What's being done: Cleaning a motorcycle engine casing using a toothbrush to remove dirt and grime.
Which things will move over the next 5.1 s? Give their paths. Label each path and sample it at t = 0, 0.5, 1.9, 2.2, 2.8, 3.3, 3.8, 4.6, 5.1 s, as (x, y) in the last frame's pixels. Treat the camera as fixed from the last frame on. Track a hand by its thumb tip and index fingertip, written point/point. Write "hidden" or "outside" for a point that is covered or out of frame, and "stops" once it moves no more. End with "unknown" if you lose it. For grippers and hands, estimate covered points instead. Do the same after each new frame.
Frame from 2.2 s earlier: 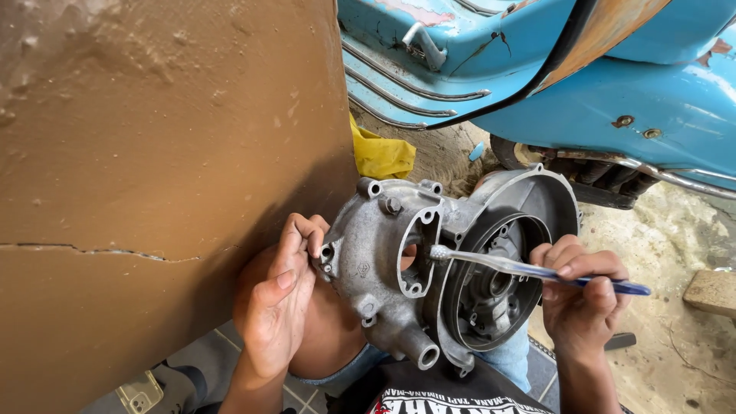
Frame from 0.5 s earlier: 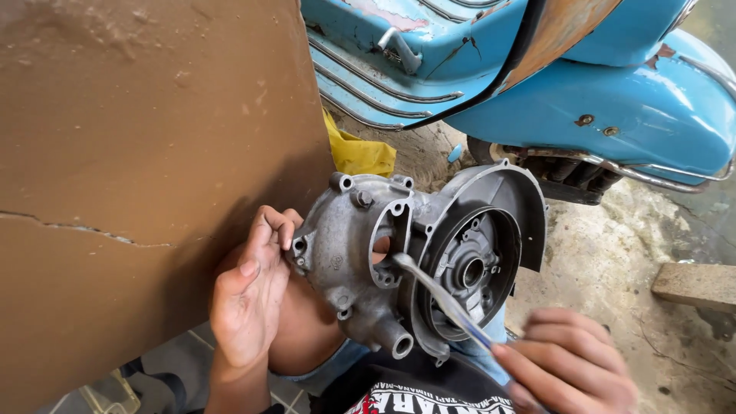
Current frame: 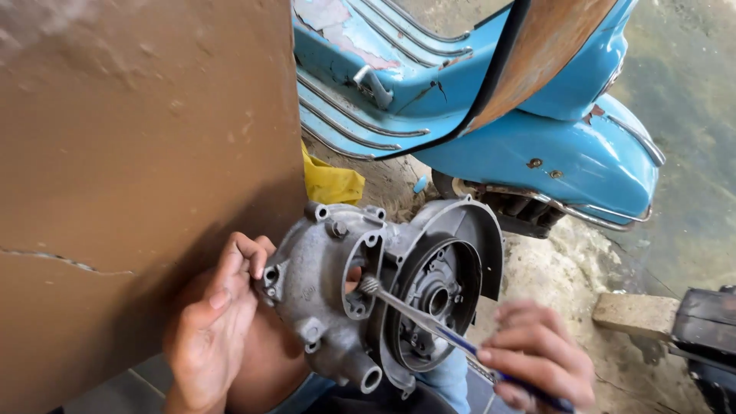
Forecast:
blue and clear toothbrush: (458, 340) (458, 305) (561, 207) (465, 261) (507, 198) (444, 282) (445, 322) (438, 288) (443, 308)
grey metal engine casing: (385, 293) (380, 288) (356, 280) (364, 275) (367, 275) (371, 305) (382, 281) (406, 247) (393, 245)
left hand: (224, 301)/(258, 268) (228, 311)/(263, 275) (226, 305)/(264, 269) (231, 298)/(269, 262) (236, 293)/(271, 268) (235, 293)/(269, 273) (234, 284)/(273, 257) (279, 267)/(291, 254) (266, 268)/(283, 252)
right hand: (499, 396)/(484, 364) (498, 344)/(480, 341) (665, 234)/(630, 237) (500, 279)/(485, 268) (541, 199)/(536, 197) (482, 282)/(467, 280) (488, 314)/(469, 315) (477, 296)/(461, 286) (482, 306)/(464, 303)

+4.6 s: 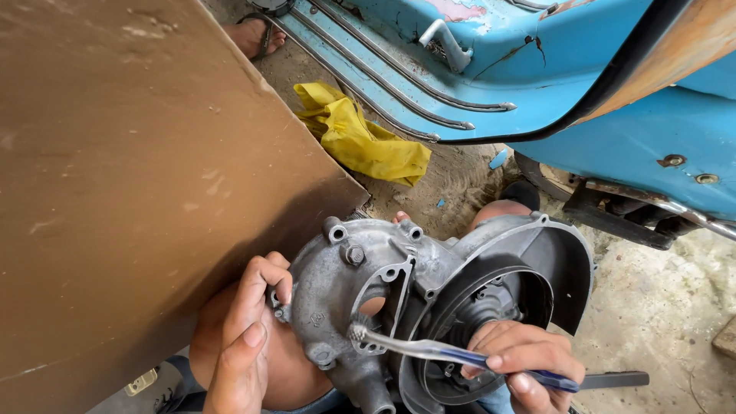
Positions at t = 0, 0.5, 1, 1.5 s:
blue and clear toothbrush: (466, 358) (468, 384) (470, 406) (467, 366)
grey metal engine casing: (428, 310) (410, 317) (373, 380) outside
left hand: (262, 336)/(290, 298) (244, 341)/(278, 300) (239, 360)/(265, 336) (202, 362)/(247, 363)
right hand: (516, 379)/(496, 363) (521, 396)/(497, 383) (526, 404)/(498, 396) (569, 320)/(583, 332)

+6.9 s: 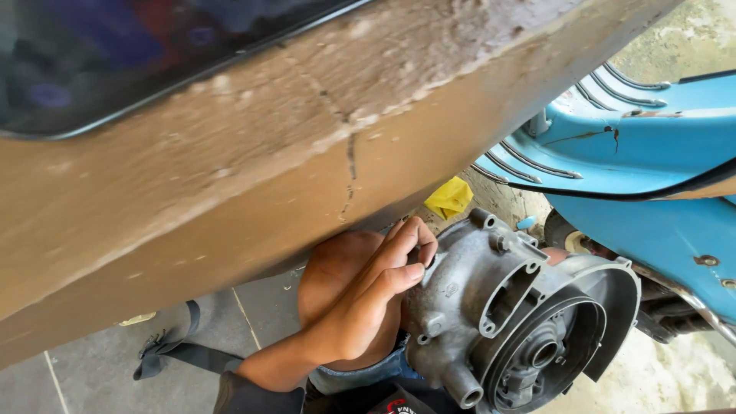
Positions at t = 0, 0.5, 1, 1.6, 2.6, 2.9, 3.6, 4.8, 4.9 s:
blue and clear toothbrush: hidden (559, 325) (584, 321) (583, 309) (551, 329) (574, 318) (637, 285) (627, 307) (618, 308)
grey metal engine casing: (515, 316) (529, 291) (532, 288) (535, 294) (535, 330) (530, 333) (520, 329) stops
left hand: (413, 271)/(432, 266) (415, 259)/(433, 250) (426, 260)/(441, 251) (426, 264)/(443, 254) (410, 270)/(422, 219) (380, 252)/(422, 234) (364, 232)/(412, 226) (359, 242)/(406, 227) (361, 237)/(407, 226)

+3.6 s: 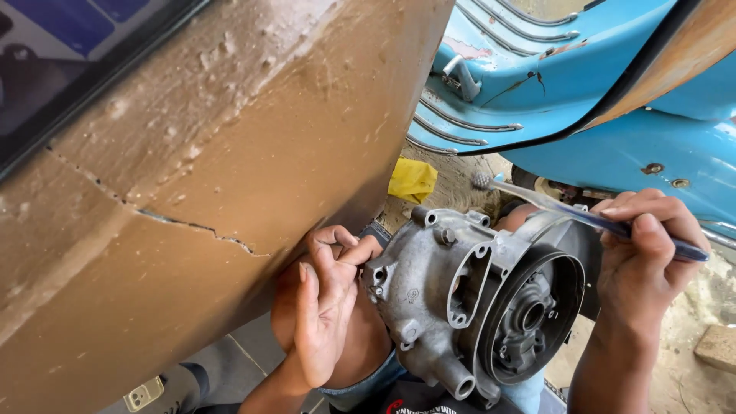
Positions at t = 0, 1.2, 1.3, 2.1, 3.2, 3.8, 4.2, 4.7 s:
blue and clear toothbrush: (587, 217) (583, 241) (574, 246) (572, 207) (598, 277) (620, 300) (649, 314) (593, 318)
grey metal engine casing: (477, 305) (480, 302) (479, 299) (489, 298) (489, 289) (495, 293) stops
left hand: (304, 268)/(356, 240) (306, 276)/(353, 242) (305, 273)/(354, 241) (337, 287)/(357, 248) (312, 289)/(341, 250) (310, 277)/(364, 245) (313, 279)/(352, 248) (311, 276)/(350, 244)
right hand: (641, 218)/(622, 223) (639, 231)/(612, 232) (623, 247)/(597, 241) (630, 202)/(599, 203) (676, 282)/(616, 285) (687, 308)/(669, 316) outside/(694, 329) (653, 334)/(619, 347)

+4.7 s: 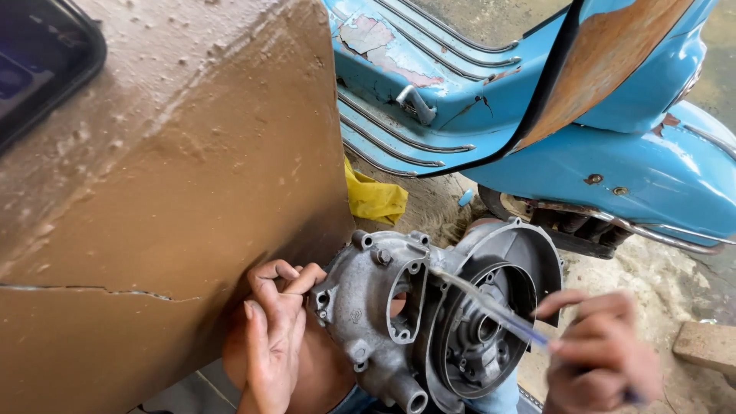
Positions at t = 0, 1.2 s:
blue and clear toothbrush: (529, 332) (513, 359)
left hand: (247, 308)/(294, 272) (256, 299)/(309, 268)
right hand: (582, 346)/(554, 360) (572, 354)/(567, 389)

